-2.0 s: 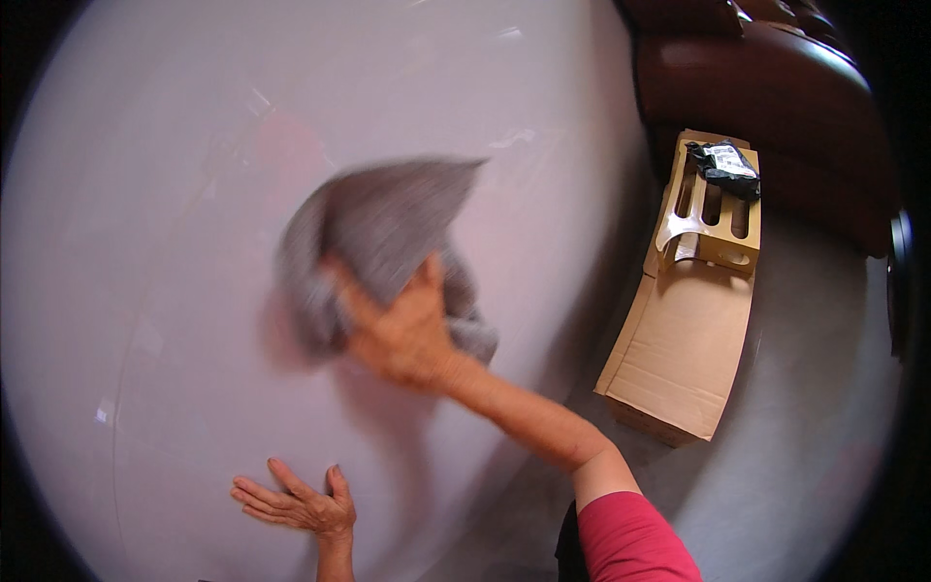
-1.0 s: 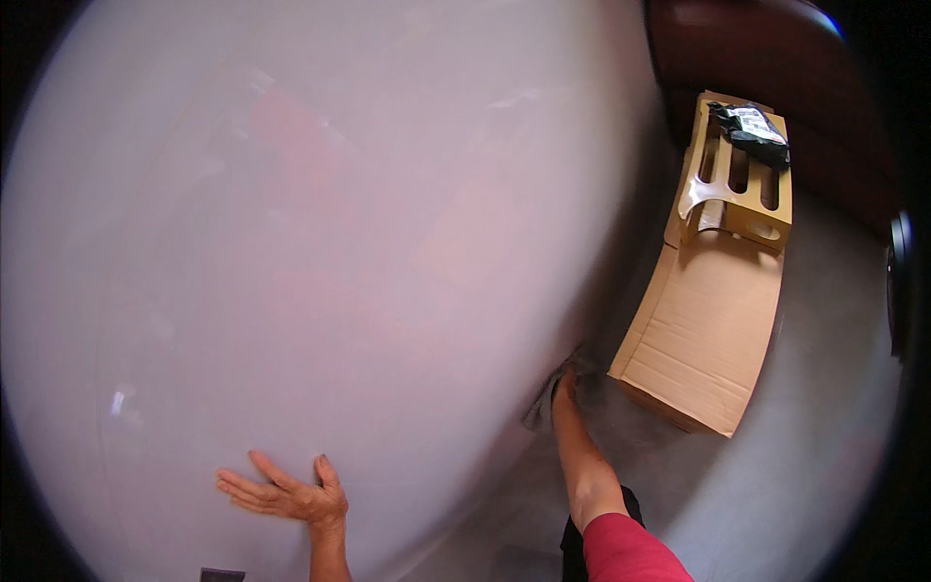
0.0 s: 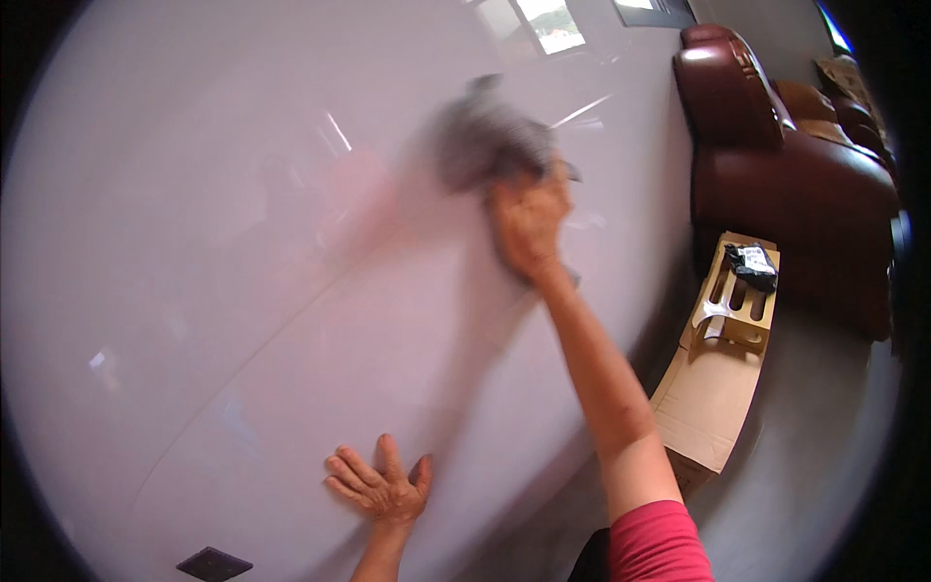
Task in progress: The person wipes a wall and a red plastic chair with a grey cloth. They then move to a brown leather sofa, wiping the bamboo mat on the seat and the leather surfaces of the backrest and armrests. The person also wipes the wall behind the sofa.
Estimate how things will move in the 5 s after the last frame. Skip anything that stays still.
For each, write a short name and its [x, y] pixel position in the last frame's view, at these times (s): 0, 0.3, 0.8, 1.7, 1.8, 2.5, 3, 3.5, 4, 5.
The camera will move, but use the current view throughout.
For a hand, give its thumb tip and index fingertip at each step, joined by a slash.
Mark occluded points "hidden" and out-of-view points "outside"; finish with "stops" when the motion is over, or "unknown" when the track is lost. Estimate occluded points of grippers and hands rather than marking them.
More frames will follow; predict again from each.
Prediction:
grey cloth: [498, 145] [569, 169] [472, 451] outside outside outside hidden hidden hidden hidden
left hand: [423, 456]/[379, 434] [432, 459]/[393, 435] [437, 484]/[380, 450] [420, 473]/[385, 446] [427, 483]/[397, 450] unknown
right hand: [496, 189]/[512, 166] [540, 177]/[552, 163] [442, 478]/[434, 455] outside outside outside unknown

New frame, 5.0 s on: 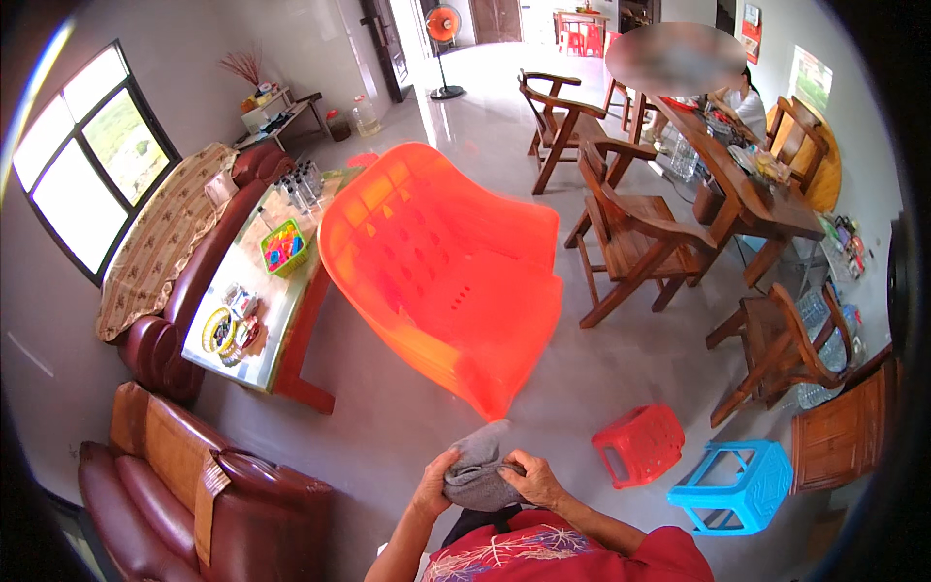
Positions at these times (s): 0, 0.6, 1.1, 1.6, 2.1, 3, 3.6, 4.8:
grey cloth: [483, 469] [431, 368] [402, 372] [414, 365] [431, 384] [435, 418] [430, 422] [504, 489]
stack of red plastic chairs: [444, 276] [444, 276] [431, 287] [429, 293] [442, 289] [438, 295] [450, 295] [406, 369]
left hand: [447, 447]/[463, 447] [396, 360]/[411, 352] [392, 363]/[395, 364] [391, 360]/[389, 374] [397, 400]/[398, 392] [394, 392]/[400, 390] [406, 406]/[411, 404] [474, 502]/[472, 495]
right hand: [500, 470]/[504, 463] [557, 313]/[557, 312] [521, 217]/[526, 221] [513, 221]/[521, 232] [516, 211]/[528, 223] [476, 213]/[475, 225] [487, 218]/[488, 231] [319, 374]/[330, 384]

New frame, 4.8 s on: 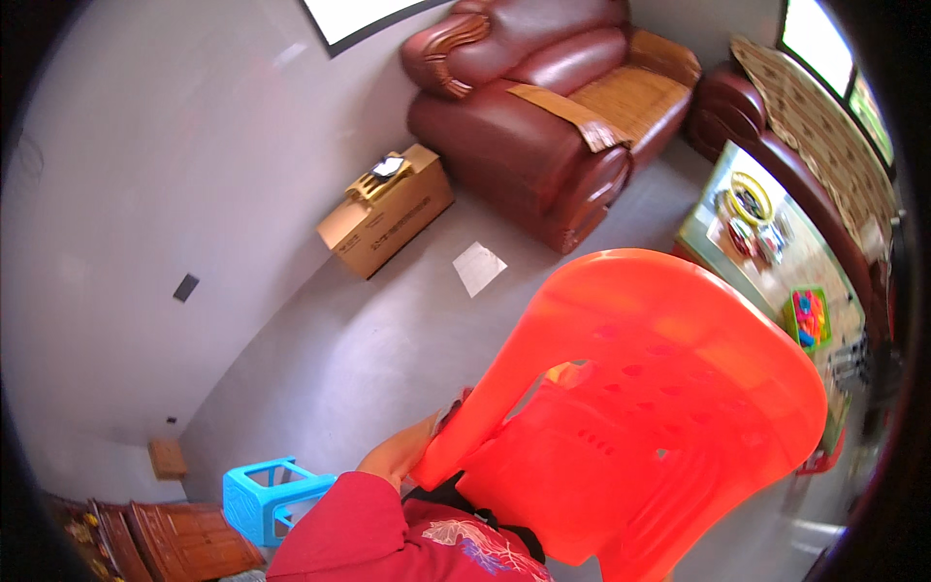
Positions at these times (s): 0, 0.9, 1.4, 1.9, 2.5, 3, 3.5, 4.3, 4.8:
grey cloth: [452, 412] [328, 408] [297, 385] [280, 366] [272, 362] [234, 330] [379, 275] [572, 240] [609, 180]
stack of red plastic chairs: [618, 422] [405, 274] [355, 260] [335, 256] stops
left hand: [461, 382]/[471, 384] [320, 377]/[331, 375] [278, 358]/[288, 355] [284, 328]/[294, 325] [258, 344]/[266, 338] [206, 328]/[214, 321] [359, 255]/[371, 257] [572, 222]/[573, 229] [606, 163]/[611, 172]
right hand: [659, 340]/[645, 343] [493, 241]/[498, 252] [409, 227]/[416, 235] [402, 223]/[408, 230] [411, 214]/[417, 220] [516, 305]/[519, 312] [438, 219]/[429, 218] [792, 163]/[745, 151] [718, 93]/[691, 69]

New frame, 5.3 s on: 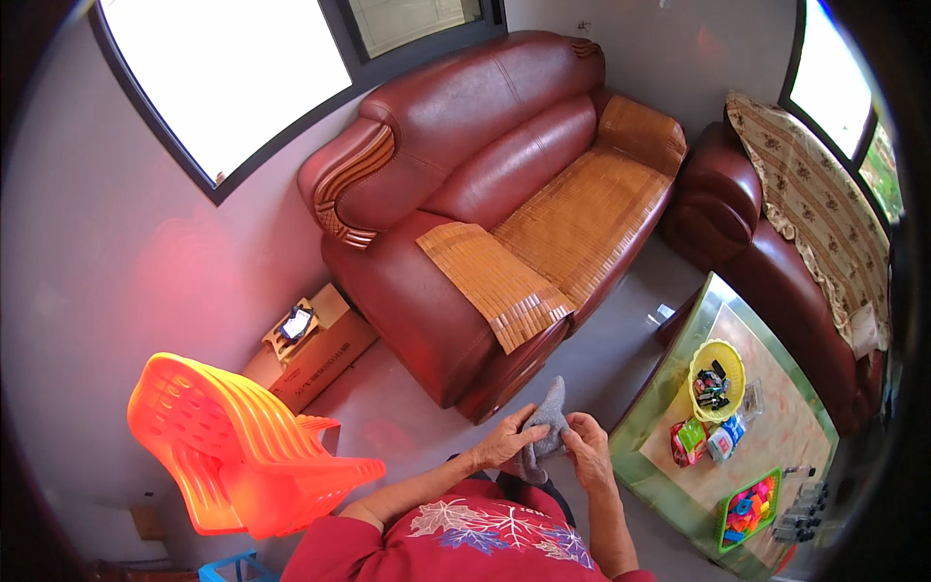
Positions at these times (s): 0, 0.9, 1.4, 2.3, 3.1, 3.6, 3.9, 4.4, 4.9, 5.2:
grey cloth: [543, 434] [538, 305] [496, 271] [455, 232] [450, 254] [517, 270] [534, 216] [530, 285] [540, 248] [596, 208]
left hand: [546, 428]/[549, 413] [499, 284]/[503, 284] [463, 316]/[446, 315] [478, 298]/[455, 290] [481, 302]/[459, 297] [475, 293]/[453, 292] stops
right hand: [566, 429]/[564, 425] [596, 298]/[595, 300] [522, 295]/[516, 272] [453, 247]/[453, 232] [461, 270]/[449, 256] [531, 279]/[527, 271] [542, 228]/[540, 218] [547, 293]/[539, 294] [556, 263]/[549, 245] [593, 225]/[600, 213]

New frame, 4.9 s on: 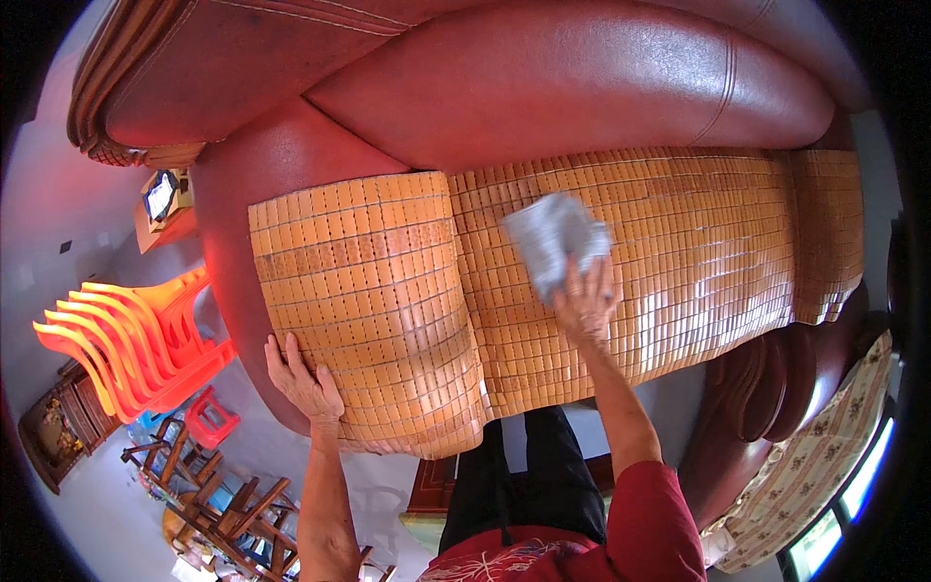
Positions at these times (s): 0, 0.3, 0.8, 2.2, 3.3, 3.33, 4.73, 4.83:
grey cloth: [556, 242] [693, 255] [488, 319] [496, 355] [268, 222] [261, 212] [319, 423] [314, 426]
left hand: [320, 363]/[287, 337] [323, 364]/[288, 336] [315, 360]/[285, 334] [320, 353]/[290, 328] [349, 353]/[315, 325] [350, 353]/[316, 325] [356, 345]/[316, 318] [358, 342]/[316, 316]
right hand: [555, 289]/[570, 255] [663, 273]/[689, 266] [494, 361]/[484, 341] [501, 392]/[496, 382] [297, 265]/[272, 234] [290, 255]/[267, 224] [325, 424]/[327, 420] [322, 423]/[321, 422]

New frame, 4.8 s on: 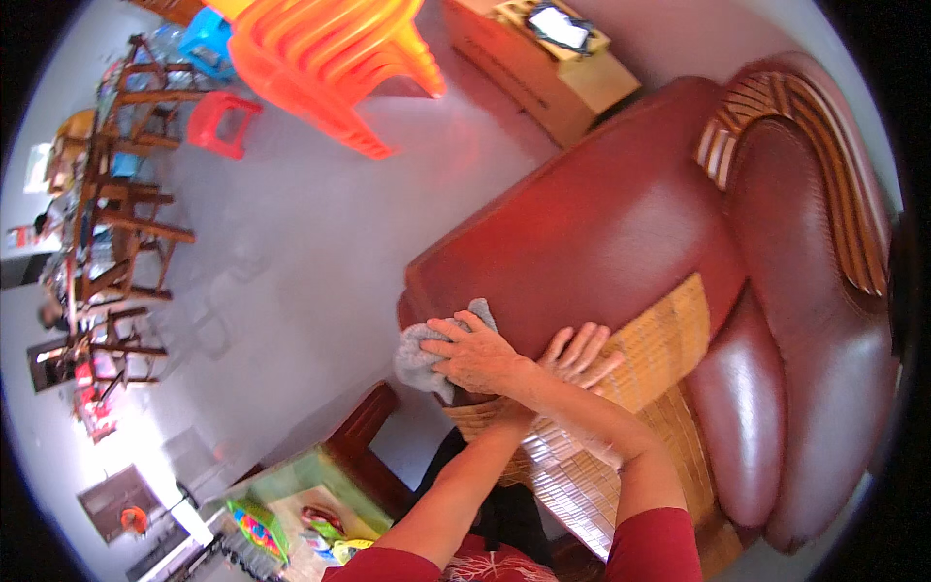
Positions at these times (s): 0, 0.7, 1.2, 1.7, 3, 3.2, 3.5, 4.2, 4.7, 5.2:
grey cloth: [433, 354] [720, 283] [592, 219] [478, 365] [604, 326] [712, 346] [717, 298] [763, 448] [744, 361] [688, 433]
left hand: [599, 387]/[618, 351] [582, 389]/[608, 353] [594, 383]/[616, 350] [539, 461]/[552, 439] [559, 421]/[566, 386] [602, 405]/[611, 354] [603, 407]/[598, 328] [572, 388]/[583, 317] [574, 390]/[587, 322] [560, 378]/[578, 313]
right hand: [452, 365]/[445, 359] [703, 320]/[717, 304] [616, 262]/[607, 237] [505, 398]/[486, 389] [620, 352]/[616, 345] [708, 378]/[713, 369] [715, 333]/[725, 309] [745, 458]/[762, 453] [725, 383]/[740, 375] [686, 453]/[690, 453]

